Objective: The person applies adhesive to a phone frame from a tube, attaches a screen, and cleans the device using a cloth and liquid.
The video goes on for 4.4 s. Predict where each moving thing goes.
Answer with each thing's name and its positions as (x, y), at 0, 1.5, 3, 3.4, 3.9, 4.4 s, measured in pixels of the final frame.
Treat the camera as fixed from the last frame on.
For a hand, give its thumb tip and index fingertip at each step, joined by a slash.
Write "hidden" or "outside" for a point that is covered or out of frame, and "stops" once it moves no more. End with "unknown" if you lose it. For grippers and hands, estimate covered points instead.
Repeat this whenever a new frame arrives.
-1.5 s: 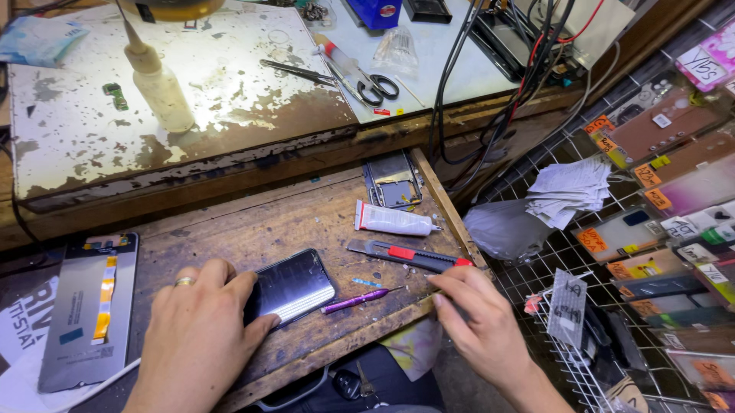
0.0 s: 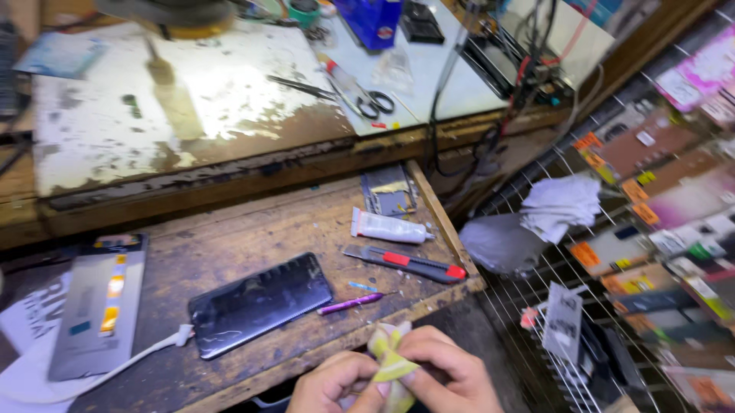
yellow and pink cloth: (390, 365) (462, 341) (371, 341) stops
needle-tip plastic squeeze bottle: (175, 101) (175, 101) (303, 291) (320, 293) (336, 294) (331, 290)
left hand: (386, 381)/(388, 374) (212, 102)/(143, 63) (288, 307)/(308, 267) (311, 303)/(324, 267) (318, 300)/(330, 264) (312, 305)/(327, 264)
right hand: (403, 377)/(397, 361) (480, 336)/(448, 346) (398, 317)/(380, 295) stops

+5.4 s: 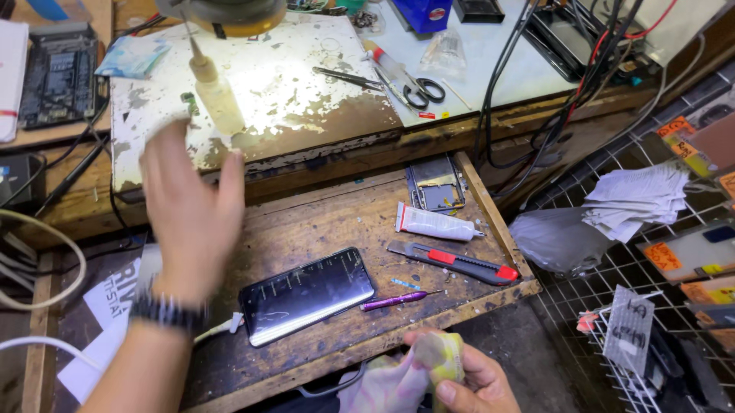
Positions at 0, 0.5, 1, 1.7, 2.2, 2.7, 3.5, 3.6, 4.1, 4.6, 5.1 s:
black smartphone with blue frame: (307, 296) (328, 290) (312, 308) (274, 325) (277, 328) (271, 321) (269, 327) (268, 317) (275, 328) (271, 316) (264, 306)
yellow and pink cloth: (408, 376) (397, 384) (420, 366) (382, 329) (354, 330) (318, 352) (316, 348) (312, 338) (307, 356) (305, 387) (304, 397)
left hand: (240, 161)/(192, 132) (313, 307)/(309, 258) (318, 318)/(304, 283) (284, 331)/(289, 299) (291, 323)/(301, 289) (283, 308)/(293, 275) (278, 307)/(284, 273) (277, 304)/(280, 270) (282, 313)/(285, 275) (278, 306)/(280, 273) (267, 294)/(273, 258)
right hand: (440, 384)/(420, 340) (426, 393)/(400, 354) (434, 367)/(429, 330) (354, 291)/(350, 281) (349, 302)/(339, 279) (316, 350)/(296, 323) (332, 341)/(312, 309) (329, 337)/(309, 305) (314, 355)/(296, 317) (308, 400)/(298, 371) outside/(306, 396)

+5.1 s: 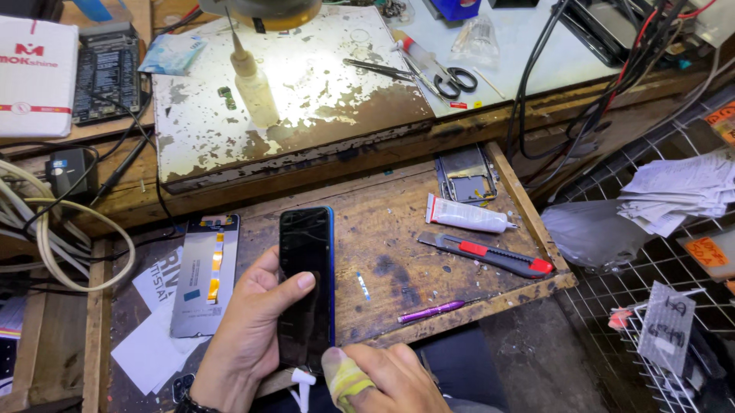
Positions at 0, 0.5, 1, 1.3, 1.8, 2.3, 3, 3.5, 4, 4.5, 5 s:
black smartphone with blue frame: (307, 291) (297, 237) (295, 248) (282, 251) (280, 255) (282, 271) (306, 317) (334, 339) (317, 347) (239, 376) (242, 361)
yellow and pink cloth: (346, 380) (367, 353) (300, 340) (381, 342) (335, 334) (339, 352) (377, 324) (383, 331) (402, 337) (358, 379) (316, 373)
left hand: (311, 280)/(315, 246) (304, 225)/(295, 206) (302, 232)/(296, 216) (285, 235)/(281, 219) (282, 241)/(278, 224) (287, 263)/(283, 232) (316, 326)/(307, 268) (334, 366)/(338, 301) (292, 369)/(247, 317) (209, 353)/(186, 318) (238, 333)/(202, 313)
right hand: (348, 399)/(347, 379) (378, 348)/(366, 315) (314, 365)/(294, 335) (380, 328)/(375, 298) (350, 355)/(322, 318) (346, 366)/(328, 339) (382, 287)/(356, 269) (380, 320)/(360, 303) (362, 301)/(348, 283) (351, 383)/(340, 349) (306, 400)/(312, 373)

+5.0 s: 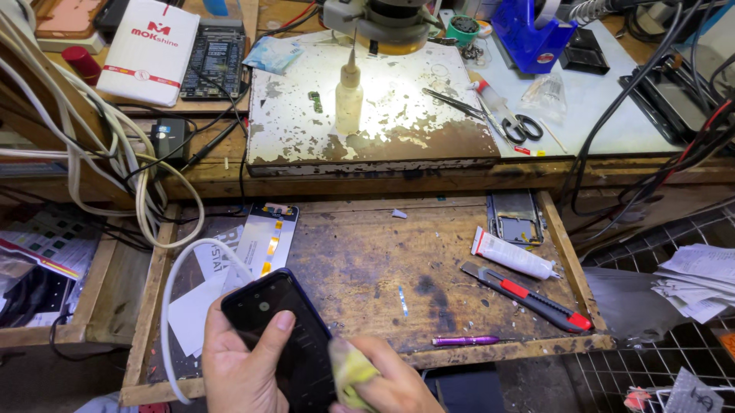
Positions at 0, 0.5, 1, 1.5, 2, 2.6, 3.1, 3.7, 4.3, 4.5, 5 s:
black smartphone with blue frame: (289, 344) (293, 342) (298, 368) (305, 375) (318, 375) (319, 387) (316, 370) (322, 380) (322, 375) (324, 377) (317, 381)
yellow and pink cloth: (351, 373) (343, 322) (351, 349) (345, 360) (339, 374) (336, 376) (352, 372) (351, 374) (358, 377) (368, 379) (380, 370)
left hand: (292, 316)/(261, 291) (314, 333)/(278, 308) (316, 358)/(285, 334) (324, 376)/(300, 352) (336, 380)/(316, 351) (336, 384)/(317, 352) (337, 382)/(316, 359) (340, 389)/(323, 358) (337, 383)/(316, 357) (339, 378)/(314, 355) (330, 368)/(310, 343)
right hand: (339, 396)/(346, 372) (327, 353)/(337, 338) (359, 352)/(349, 340) (352, 369)/(330, 340) (335, 393)/(325, 370) (332, 389)/(331, 363) (356, 382)/(339, 354) (351, 385)/(327, 361) (361, 377)/(341, 355) (376, 372)/(357, 347) (394, 359)/(374, 335)

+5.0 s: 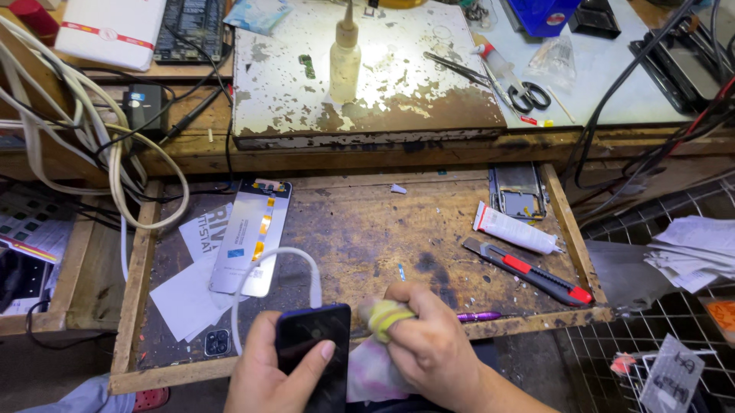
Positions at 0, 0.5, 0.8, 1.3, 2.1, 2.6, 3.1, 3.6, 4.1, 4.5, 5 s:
black smartphone with blue frame: (314, 359) (323, 330) (327, 337) (382, 361) (348, 325) (347, 329) (350, 330) (355, 327) (361, 309) (360, 303) (373, 296)
yellow and pink cloth: (379, 348) (392, 345) (396, 339) (451, 349) (435, 348) (426, 338) (425, 335) (419, 350) (403, 349) (452, 344) (442, 368)
left hand: (327, 346)/(305, 321) (305, 289)/(294, 267) (296, 298)/(262, 281) (345, 377)/(335, 356) (346, 380)/(325, 341) (337, 382)/(322, 343) (339, 382)/(321, 347) (346, 379)/(331, 341) (363, 363)/(335, 335) (367, 353)/(331, 335) (357, 338)/(344, 323)
right hand: (393, 336)/(373, 312) (373, 390)/(364, 336) (384, 379)/(373, 328) (427, 344)/(393, 314) (434, 337)/(421, 323) (429, 349)/(416, 320) (413, 349)/(412, 310) (403, 364)/(408, 331) (396, 360)/(390, 335) (454, 341)/(446, 312) (466, 389)/(472, 381)

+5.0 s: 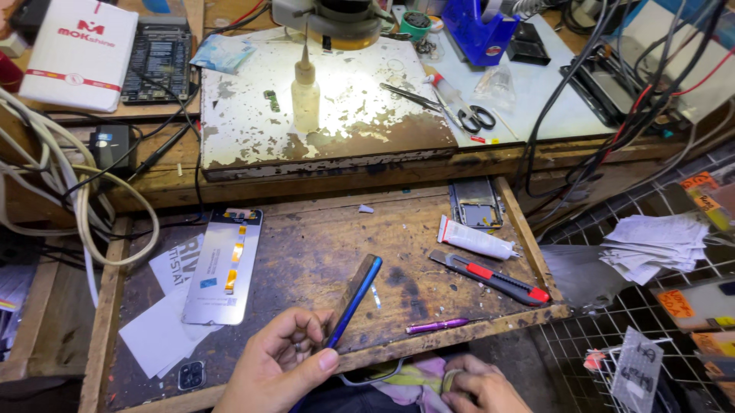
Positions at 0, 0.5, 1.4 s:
yellow and pink cloth: (419, 383) (450, 382) (410, 350)
left hand: (330, 359)/(317, 345) (341, 358)/(320, 345) (366, 367)/(339, 354)
right hand: (443, 401)/(448, 393) (458, 381)/(460, 364) (416, 341)/(398, 307)

